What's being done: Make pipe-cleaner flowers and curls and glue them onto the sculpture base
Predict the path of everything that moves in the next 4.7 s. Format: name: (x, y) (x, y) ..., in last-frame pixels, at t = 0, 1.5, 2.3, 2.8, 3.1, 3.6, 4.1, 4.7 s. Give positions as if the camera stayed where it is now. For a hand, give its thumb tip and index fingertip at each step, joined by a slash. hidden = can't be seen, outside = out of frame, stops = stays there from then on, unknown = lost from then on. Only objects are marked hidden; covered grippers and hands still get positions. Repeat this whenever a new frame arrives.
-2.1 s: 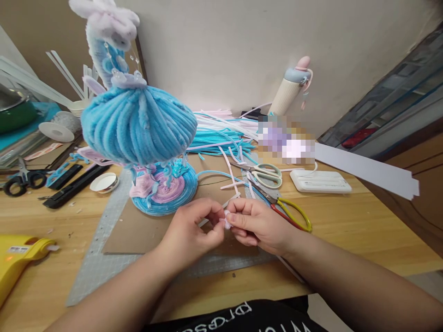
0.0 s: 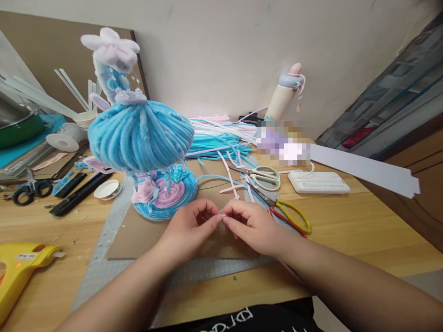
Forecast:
left hand: (225, 217)/(221, 223) (225, 216)/(219, 232) (217, 224)/(224, 224) (222, 217)/(221, 223) (221, 212)/(221, 222) (222, 212)/(216, 224) (226, 214)/(218, 224) (224, 216)/(219, 226)
right hand: (222, 220)/(225, 227) (219, 224)/(226, 228) (238, 226)/(227, 230) (226, 229)/(222, 224) (222, 215)/(225, 221) stops

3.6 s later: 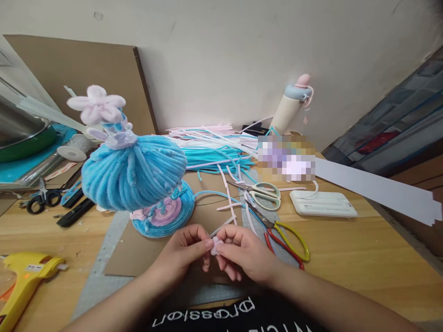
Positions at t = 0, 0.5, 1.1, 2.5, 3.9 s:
left hand: (214, 241)/(208, 252) (218, 245)/(210, 253) (216, 246)/(211, 254) (215, 246)/(212, 261) (217, 249)/(212, 264)

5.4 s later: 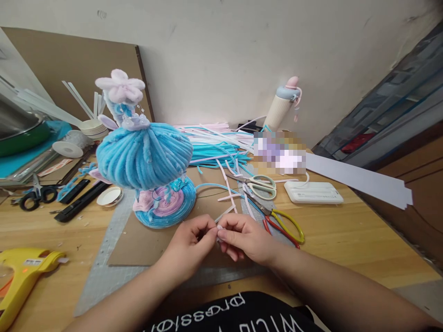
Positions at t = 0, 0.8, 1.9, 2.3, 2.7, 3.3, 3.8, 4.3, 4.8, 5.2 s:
small pink pipe-cleaner flower: (219, 232) (219, 226) (222, 233) (223, 226) (224, 234) (221, 223) (222, 228) (222, 234) (221, 227) (224, 239)
left hand: (220, 229)/(218, 245) (218, 224)/(214, 238) (220, 223)/(216, 239) (222, 226)/(217, 243) (223, 233)/(218, 251) (220, 223)/(217, 240) (224, 225)/(216, 232) (221, 226)/(219, 242) (221, 224)/(218, 239) (223, 231)/(218, 246)
right hand: (216, 231)/(221, 239) (217, 225)/(221, 229) (220, 226)/(225, 235) (219, 225)/(224, 234) (221, 231)/(225, 241) (228, 217)/(224, 228) (222, 222)/(225, 230) (220, 226)/(224, 234) (221, 221)/(224, 232) (220, 228)/(224, 237)

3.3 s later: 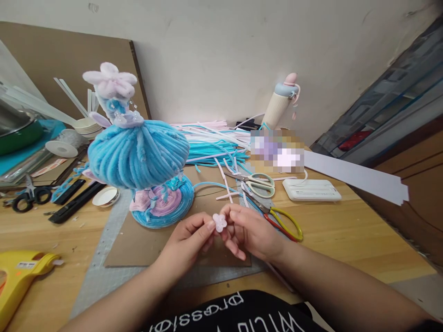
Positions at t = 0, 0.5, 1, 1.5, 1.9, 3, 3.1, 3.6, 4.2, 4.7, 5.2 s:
small pink pipe-cleaner flower: (219, 222) (220, 227) (220, 234) (219, 227) (222, 238) (217, 229) (218, 229) (217, 234) (216, 226) (215, 227) (201, 216)
left hand: (218, 223)/(215, 240) (222, 224)/(214, 232) (219, 225)/(217, 242) (219, 223)/(216, 238) (221, 230)/(216, 246) (221, 226)/(216, 235) (222, 229)/(218, 239) (221, 237)/(214, 251) (219, 224)/(216, 224) (223, 228)/(218, 231) (206, 214)/(201, 214)
right hand: (226, 216)/(222, 227) (220, 221)/(223, 229) (218, 225)/(222, 233) (219, 220)/(223, 231) (219, 227)/(223, 236) (216, 231)/(223, 239) (218, 229)/(223, 238) (218, 233)/(221, 242) (215, 224)/(220, 232) (215, 225)/(220, 235) (234, 198)/(231, 202)

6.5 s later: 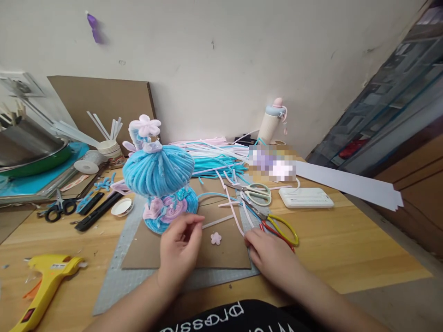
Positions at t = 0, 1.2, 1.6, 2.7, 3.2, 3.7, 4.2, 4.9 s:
long pink pipe cleaner: (243, 234) (267, 197) (253, 195) (249, 219) stops
left hand: (198, 226)/(203, 222) (214, 248)/(221, 242) (215, 243)/(217, 247) (215, 260)/(221, 239) (197, 239)/(205, 234) (193, 240)/(202, 240) (204, 242)/(206, 248) (208, 238)/(206, 246)
right hand: (257, 246)/(250, 249) (277, 209)/(274, 213) (267, 211)/(262, 216) (263, 197)/(259, 198) (262, 196)/(260, 199) (218, 243)/(219, 242) (210, 234)/(217, 242) (207, 237)/(213, 248)

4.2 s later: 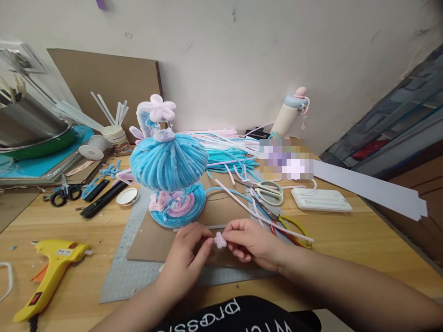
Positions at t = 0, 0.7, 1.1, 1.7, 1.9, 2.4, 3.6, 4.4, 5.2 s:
left hand: (213, 240)/(214, 246) (218, 237)/(214, 244) (221, 239)/(215, 244) (221, 241)/(213, 245) (219, 239)/(213, 248) (220, 238)/(215, 250) (222, 240)/(217, 259) (219, 237)/(217, 253) (214, 236)/(214, 238)
right hand: (220, 233)/(226, 240) (218, 236)/(222, 247) (216, 242)/(223, 250) (217, 244)/(223, 247) (220, 240)/(223, 247) (220, 241)/(224, 252) (219, 241)/(227, 255) (219, 241)/(225, 254) (221, 238)/(226, 242)

